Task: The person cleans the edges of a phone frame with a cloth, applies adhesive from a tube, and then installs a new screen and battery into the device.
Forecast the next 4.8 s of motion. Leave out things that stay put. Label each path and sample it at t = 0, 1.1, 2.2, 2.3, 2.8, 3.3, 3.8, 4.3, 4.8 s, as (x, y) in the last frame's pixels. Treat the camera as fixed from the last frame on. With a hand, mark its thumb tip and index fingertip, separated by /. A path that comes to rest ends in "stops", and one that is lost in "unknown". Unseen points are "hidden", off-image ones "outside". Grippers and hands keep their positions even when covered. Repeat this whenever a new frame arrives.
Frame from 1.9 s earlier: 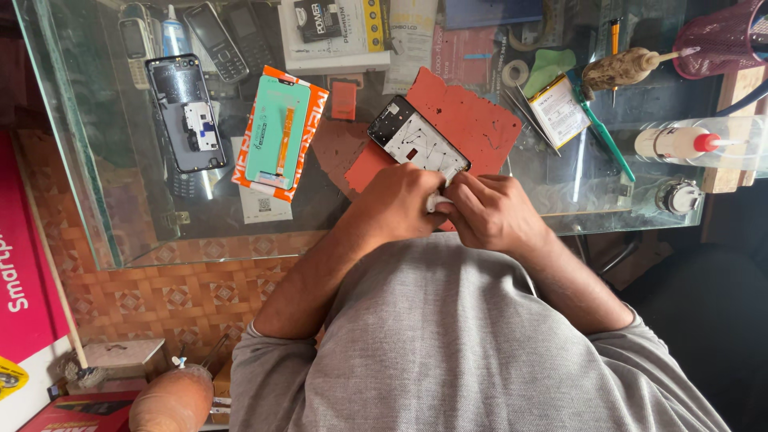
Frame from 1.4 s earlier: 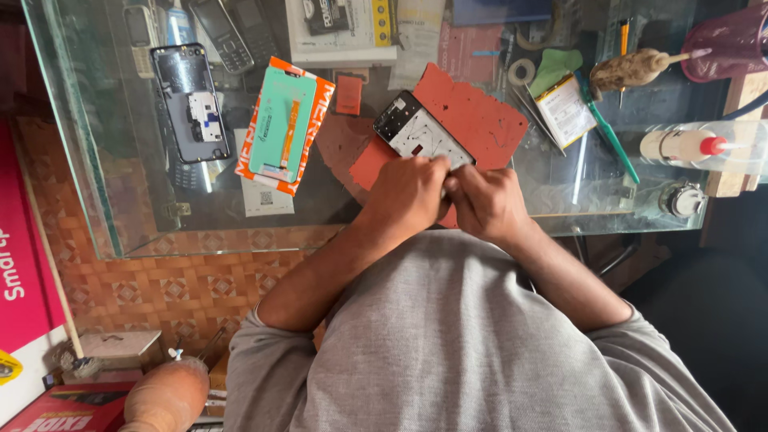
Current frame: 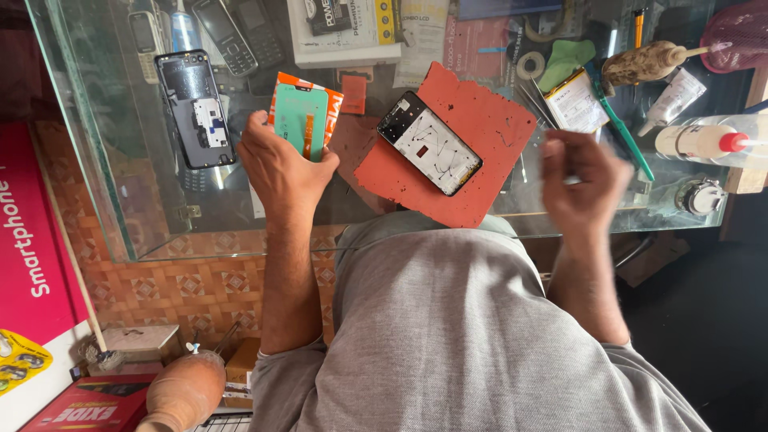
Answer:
phone frame with exposed internals: (430, 144) (430, 144) (438, 144) (442, 145) (457, 124) (441, 144) (448, 144) (429, 128) (455, 151)
replacement screen with green backing: (299, 124) (334, 141) (488, 77) (488, 78) (495, 68) (468, 92) (518, 99) (638, 103) (569, 136)
orange and white Mercury packet: (305, 120) (299, 142) stops
left hand: (326, 148)/(266, 111) (369, 164)/(322, 119) (384, 114)/(372, 104) (396, 120)/(388, 92) (428, 122)/(400, 80) (422, 140)/(404, 93) (426, 154)/(402, 86) (392, 146)/(373, 70) (415, 176)/(400, 86)
right hand: (553, 139)/(549, 135) (375, 216)/(361, 133) (491, 113)/(484, 80) (496, 112)/(485, 80) (499, 109)/(493, 71) (475, 138)/(469, 94) (513, 160)/(515, 84) (583, 179)/(609, 87) (543, 213)/(573, 126)

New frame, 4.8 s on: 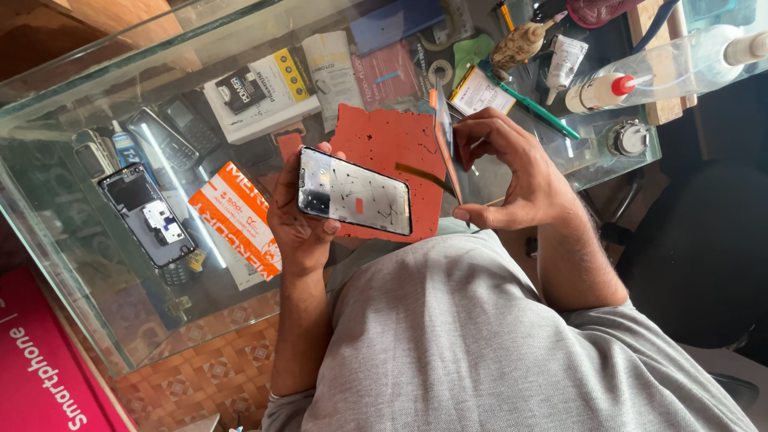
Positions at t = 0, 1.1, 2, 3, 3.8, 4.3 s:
phone frame with exposed internals: (354, 192) (342, 201) (347, 203) (348, 186) (354, 216) hidden
replacement screen with green backing: (446, 144) (428, 189) (401, 202) (396, 209) (396, 216) (391, 220)
left hand: (337, 222)/(300, 151) (332, 237)/(286, 156) (371, 246)/(323, 163) (383, 246)/(337, 166) (389, 253)/(336, 172) (389, 266)/(333, 176)
right hand: (459, 214)/(454, 132) (450, 250)/(433, 162) (431, 255)/(410, 170) (428, 258)/(402, 176) (427, 264)/(401, 180) (424, 269)/(399, 203)

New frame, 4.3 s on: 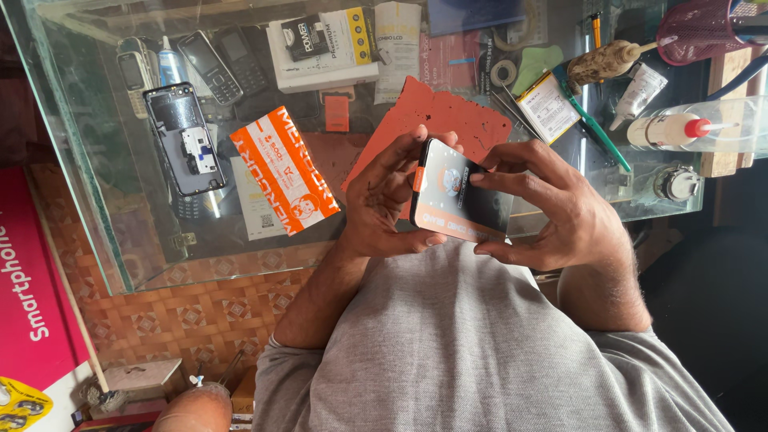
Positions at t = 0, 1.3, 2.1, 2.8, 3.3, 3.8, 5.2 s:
replacement screen with green backing: (462, 193) (442, 174) (435, 166) (426, 173) (429, 174) (430, 170) (426, 162)
left hand: (444, 239)/(420, 132) (399, 168)/(397, 107) (392, 157)/(387, 109) (369, 150)/(391, 112) (373, 151)/(397, 116) (371, 149)/(387, 116) (377, 155)/(387, 127)
right hand: (478, 252)/(478, 177) (488, 289)/(498, 201) (472, 213)/(492, 205) (484, 199)/(494, 202) (478, 203)/(499, 223) (481, 190)/(511, 161) (473, 191)/(496, 145)

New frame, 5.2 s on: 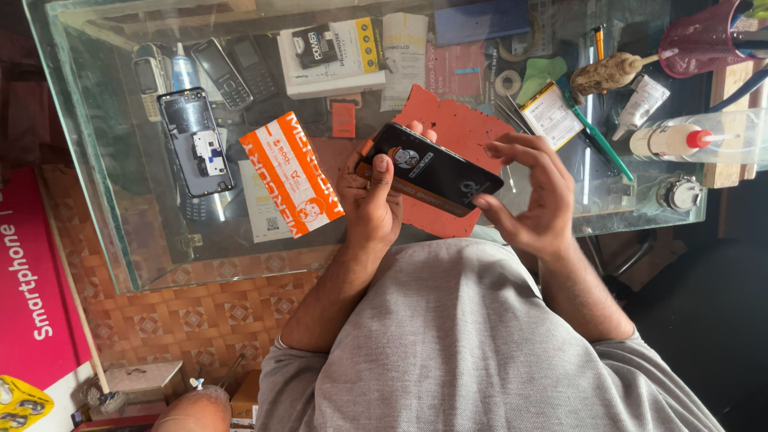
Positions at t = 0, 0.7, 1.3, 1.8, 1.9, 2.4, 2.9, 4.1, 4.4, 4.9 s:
phone frame with exposed internals: (432, 175) (451, 162) (430, 162) (430, 164) (435, 163) (444, 165) (431, 163) (418, 165) stops
replacement screen with green backing: (432, 167) (451, 169) hidden hidden hidden hidden hidden hidden hidden hidden
left hand: (385, 159)/(395, 133) (397, 167)/(410, 156) (410, 195)/(401, 167) (418, 193)/(403, 156) (421, 175)/(409, 149) (426, 144)/(422, 141) (407, 169)/(402, 160) (392, 167)/(397, 154) stops
right hand: (477, 196)/(500, 152) (484, 171)/(485, 160) (451, 192)/(445, 176) (436, 161)/(442, 144) (452, 156)/(454, 139) (463, 148)/(457, 140) (432, 176)/(430, 168) (418, 168)/(412, 157) stops

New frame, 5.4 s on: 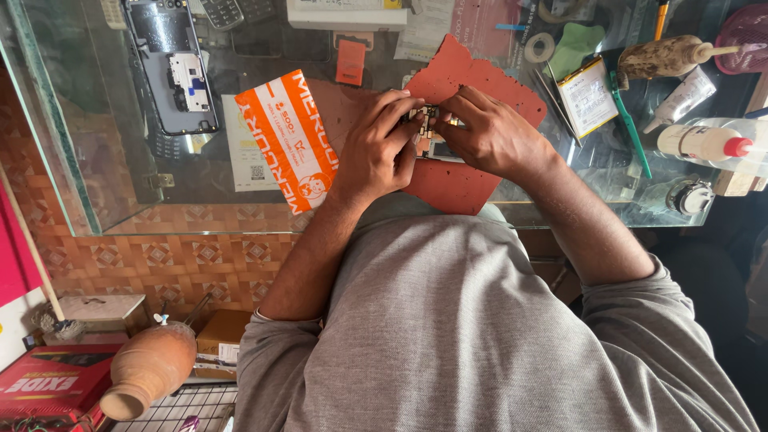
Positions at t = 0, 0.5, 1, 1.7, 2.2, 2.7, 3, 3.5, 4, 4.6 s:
phone frame with exposed internals: (437, 134) (436, 136) (439, 134) (440, 134) (459, 133) (461, 136) stops
green toothbrush: (629, 122) (629, 122) (629, 122) (629, 122) (629, 122) (629, 122) (629, 122) (629, 122) (514, 152) (447, 178)
left hand: (409, 136)/(418, 120) (409, 136)/(419, 119) (400, 136)/(420, 116) (411, 132)/(421, 108) (416, 141)/(431, 122) (418, 136)/(433, 122) (424, 136)/(434, 121) (425, 138)/(428, 124) (414, 123)/(432, 112) (408, 121)/(432, 115)
right hand: (448, 139)/(443, 130) (448, 135)/(433, 122) (454, 135)/(440, 119) (451, 145)/(435, 126) (451, 149)/(450, 117) (446, 150)/(445, 121) (445, 147)/(445, 124) (561, 126)/(562, 116) (538, 172)/(532, 154) (460, 183)/(450, 175)

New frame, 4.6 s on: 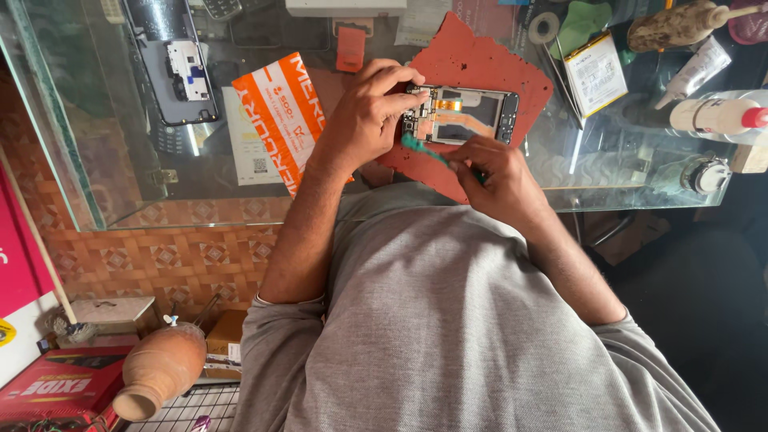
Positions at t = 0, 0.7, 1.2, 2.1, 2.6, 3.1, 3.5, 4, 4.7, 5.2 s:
green toothbrush: (442, 158) (651, 78) (669, 129) stops
white phone battery with yellow edge: (595, 74) (595, 74) (595, 74) (595, 74) (597, 68) (597, 69) (484, 112) (467, 118) (465, 118) (459, 117)
left hand: (402, 105)/(425, 97) (421, 122)/(423, 101) (424, 125)/(424, 102) (402, 138)/(418, 110) (447, 99)/(441, 87) (451, 89)/(450, 84) (458, 82)/(454, 78) (446, 82)/(440, 82) (449, 73)/(446, 73) (436, 132)/(438, 109)
right hand: (457, 165)/(446, 157) (614, 122)/(617, 105) (456, 135)/(445, 101) (444, 137)/(444, 129) (595, 99)/(636, 62) (622, 82)/(628, 73) (504, 105)/(500, 93) (481, 115)/(479, 92) (469, 118)/(480, 89) (469, 117)/(472, 101)

